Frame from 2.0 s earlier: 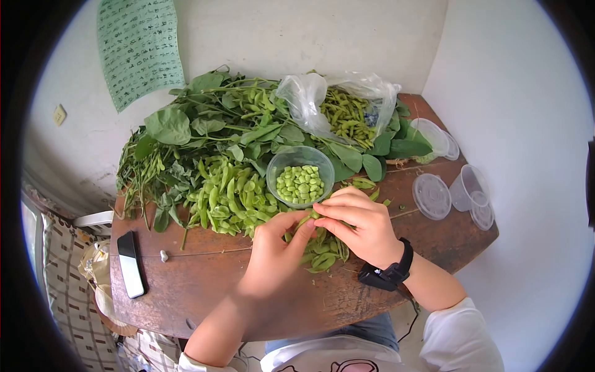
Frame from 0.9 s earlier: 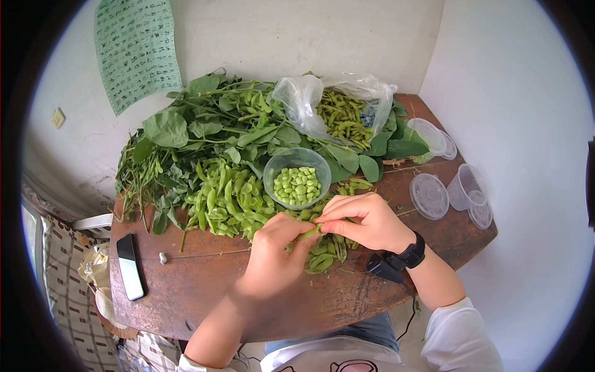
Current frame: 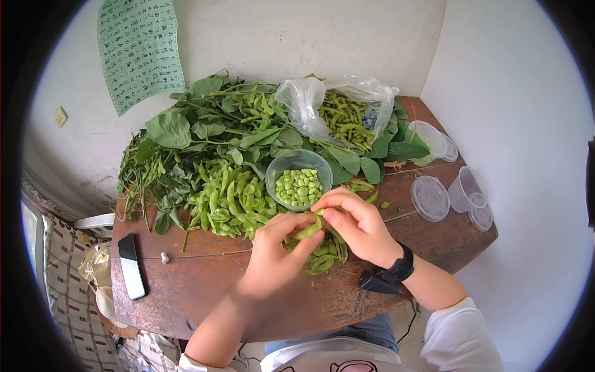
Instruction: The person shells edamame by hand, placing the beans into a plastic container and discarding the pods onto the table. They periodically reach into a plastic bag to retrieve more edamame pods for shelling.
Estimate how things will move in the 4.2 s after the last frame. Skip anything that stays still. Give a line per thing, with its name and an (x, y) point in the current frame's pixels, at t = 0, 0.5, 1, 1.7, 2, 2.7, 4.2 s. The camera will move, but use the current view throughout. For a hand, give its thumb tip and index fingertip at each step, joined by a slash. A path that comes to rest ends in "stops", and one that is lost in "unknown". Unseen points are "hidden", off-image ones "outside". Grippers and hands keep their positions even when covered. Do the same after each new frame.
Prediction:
left hand: (313, 232)/(313, 219) (317, 231)/(317, 219) (315, 235)/(313, 228) (313, 231)/(311, 225) (309, 234)/(307, 231) (307, 238)/(317, 239) (300, 227)/(305, 226)
right hand: (324, 216)/(315, 208) (324, 226)/(317, 217) (319, 238)/(314, 226) (323, 227)/(320, 216) (318, 233)/(316, 223) (324, 236)/(316, 232) (318, 201)/(312, 179)

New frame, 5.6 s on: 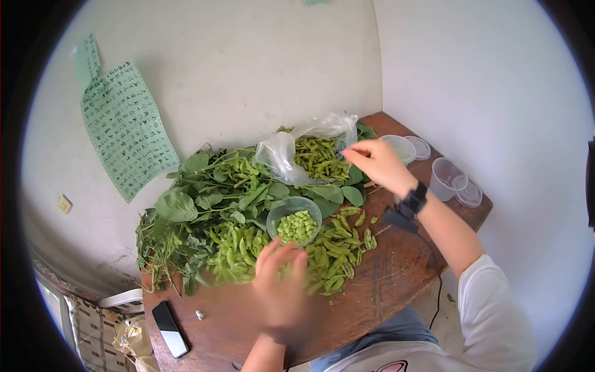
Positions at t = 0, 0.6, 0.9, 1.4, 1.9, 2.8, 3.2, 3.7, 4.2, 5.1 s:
green edamame pod: hidden hidden hidden (310, 237) (313, 246) (309, 247) (303, 249) (315, 248) (317, 253) (321, 256)
left hand: (296, 256)/(285, 246) (289, 255)/(277, 241) (284, 255)/(270, 241) (299, 254)/(304, 248) (302, 256)/(302, 253) (311, 259)/(304, 248) (309, 256)/(308, 257) (313, 255)/(322, 260) (315, 260)/(324, 264) (321, 267)/(328, 267)
right hand: (347, 152)/(348, 155) (335, 147)/(338, 148) (327, 142)/(330, 140) (316, 239)/(305, 232) (321, 252)/(312, 240) (320, 252)/(313, 247) (321, 248)/(315, 242) (322, 252)/(312, 247) (323, 255)/(310, 247) (324, 261)/(318, 255)

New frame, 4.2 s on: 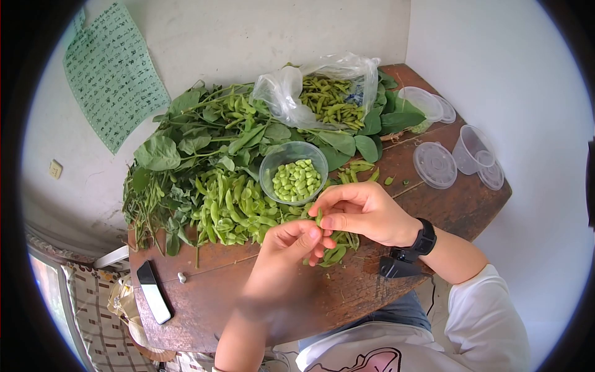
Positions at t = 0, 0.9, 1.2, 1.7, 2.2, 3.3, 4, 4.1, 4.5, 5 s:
green edamame pod: (319, 219) (324, 223) (319, 213) (321, 231) (319, 230) (322, 236) (313, 224) stops
left hand: (316, 227)/(326, 233) (322, 238)/(331, 237) (318, 230)/(324, 222) (321, 238)/(319, 220) (322, 241)/(320, 229) (322, 245)/(316, 236) (302, 223)/(280, 205) (300, 220)/(276, 204) (303, 222)/(276, 212) (303, 225)/(283, 215)
right hand: (327, 223)/(311, 210) (327, 231)/(320, 221) (324, 224)/(318, 187) (328, 234)/(351, 202) (325, 238)/(343, 211) (337, 246)/(327, 244) (338, 235)/(325, 226) (328, 235)/(320, 223) (326, 235)/(318, 219) (320, 223)/(323, 213)

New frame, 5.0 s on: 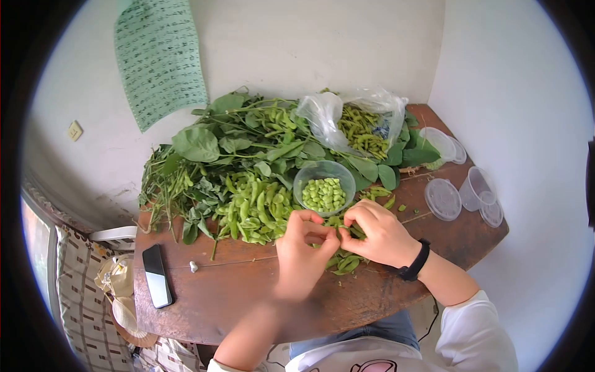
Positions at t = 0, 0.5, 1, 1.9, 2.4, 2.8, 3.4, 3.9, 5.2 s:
green edamame pod: (338, 231) (336, 225) (333, 220) (341, 230) (331, 220) (336, 221) (334, 219) hidden hidden
left hand: (331, 232)/(316, 220) (319, 225)/(302, 217) (327, 223)/(323, 215) (336, 233)/(343, 232) (328, 229)/(326, 227) (334, 228)/(334, 223) (332, 227)/(331, 221) (252, 224)/(246, 204) (217, 231)/(197, 211)
right hand: (346, 232)/(351, 223) (339, 196)/(334, 186) (342, 220)/(333, 216) (347, 226)/(337, 223) (342, 229)/(337, 215) (348, 222)/(341, 215) (352, 218)/(343, 211) (359, 190)/(352, 169) (360, 197)/(355, 171)

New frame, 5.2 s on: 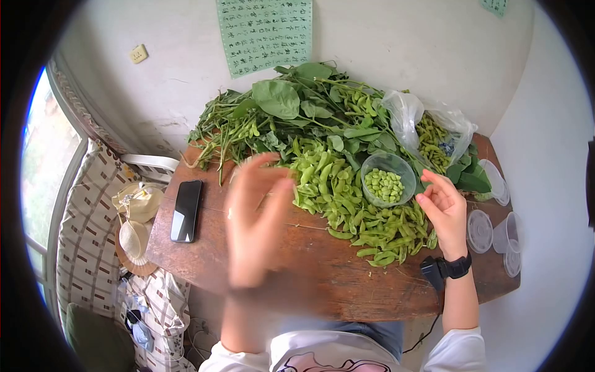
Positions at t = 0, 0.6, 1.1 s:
left hand: (294, 183)/(276, 158) (406, 220)/(401, 209) (396, 216)/(397, 207)
right hand: (420, 199)/(423, 174) (428, 188)/(428, 171) (455, 152)/(450, 141)

